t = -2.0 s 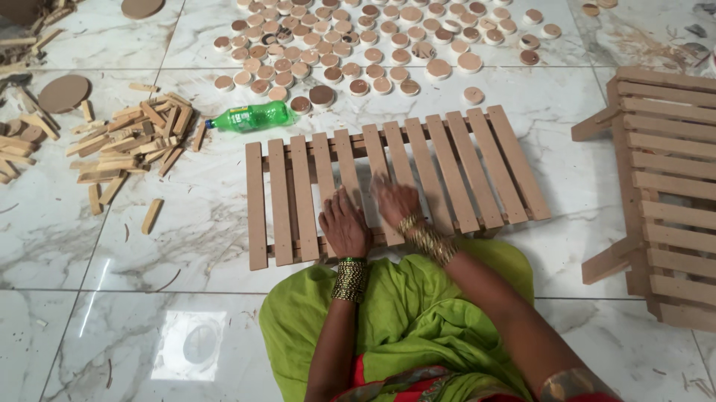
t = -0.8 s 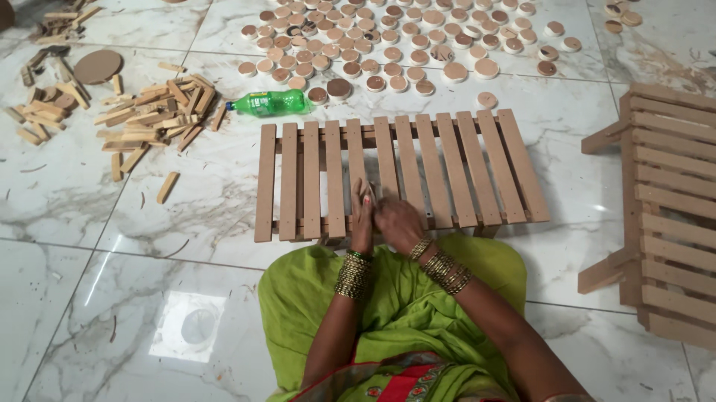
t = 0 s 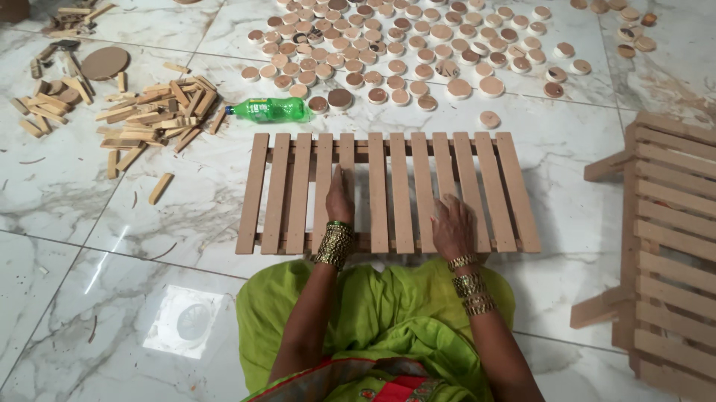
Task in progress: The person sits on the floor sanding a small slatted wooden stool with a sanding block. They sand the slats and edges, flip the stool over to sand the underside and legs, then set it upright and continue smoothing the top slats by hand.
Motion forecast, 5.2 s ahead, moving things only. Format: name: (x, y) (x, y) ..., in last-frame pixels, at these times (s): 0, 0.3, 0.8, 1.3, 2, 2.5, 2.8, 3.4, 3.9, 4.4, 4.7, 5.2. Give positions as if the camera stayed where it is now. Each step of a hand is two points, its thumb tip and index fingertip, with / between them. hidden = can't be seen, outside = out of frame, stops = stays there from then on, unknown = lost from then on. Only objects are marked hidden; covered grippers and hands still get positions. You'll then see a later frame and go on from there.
small dark sandpaper piece: (348, 164) (343, 146) (351, 198) (358, 203) (354, 168) (353, 188) (318, 207) (314, 177) (315, 165) (315, 198) (328, 215) (335, 160)
left hand: (339, 183)/(336, 153) (345, 150)/(339, 121) (344, 209)/(361, 181) (355, 210)/(349, 185) (349, 178)/(354, 162) (349, 190)/(357, 174) (323, 215)/(311, 190) (312, 178)/(312, 177) (315, 160)/(315, 162) (318, 199)/(312, 195) (326, 217)/(320, 207) (336, 165)/(330, 156)

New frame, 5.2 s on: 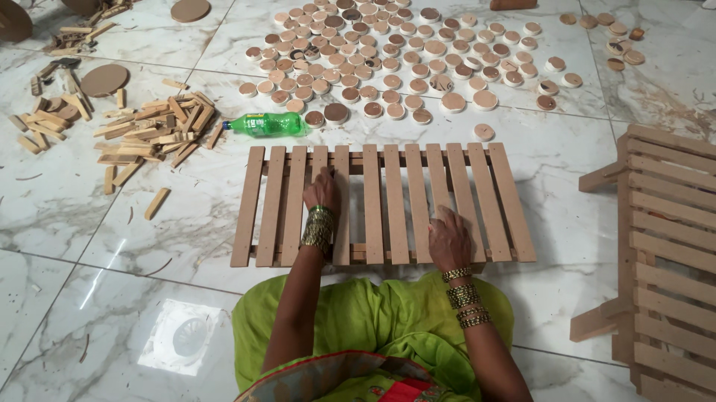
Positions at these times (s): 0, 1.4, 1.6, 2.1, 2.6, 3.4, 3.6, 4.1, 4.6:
small dark sandpaper piece: (330, 174) (307, 191) (306, 172) (300, 174) (297, 229) (283, 158) (283, 154) (282, 171) (279, 228)
left hand: (331, 179)/(325, 170) (306, 194)/(303, 183) (308, 172)/(304, 163) (305, 173)/(295, 158) (296, 230)/(286, 221) (279, 157)/(278, 157) (283, 154)/(280, 151) (278, 167)/(275, 170) (278, 227)/(274, 227)

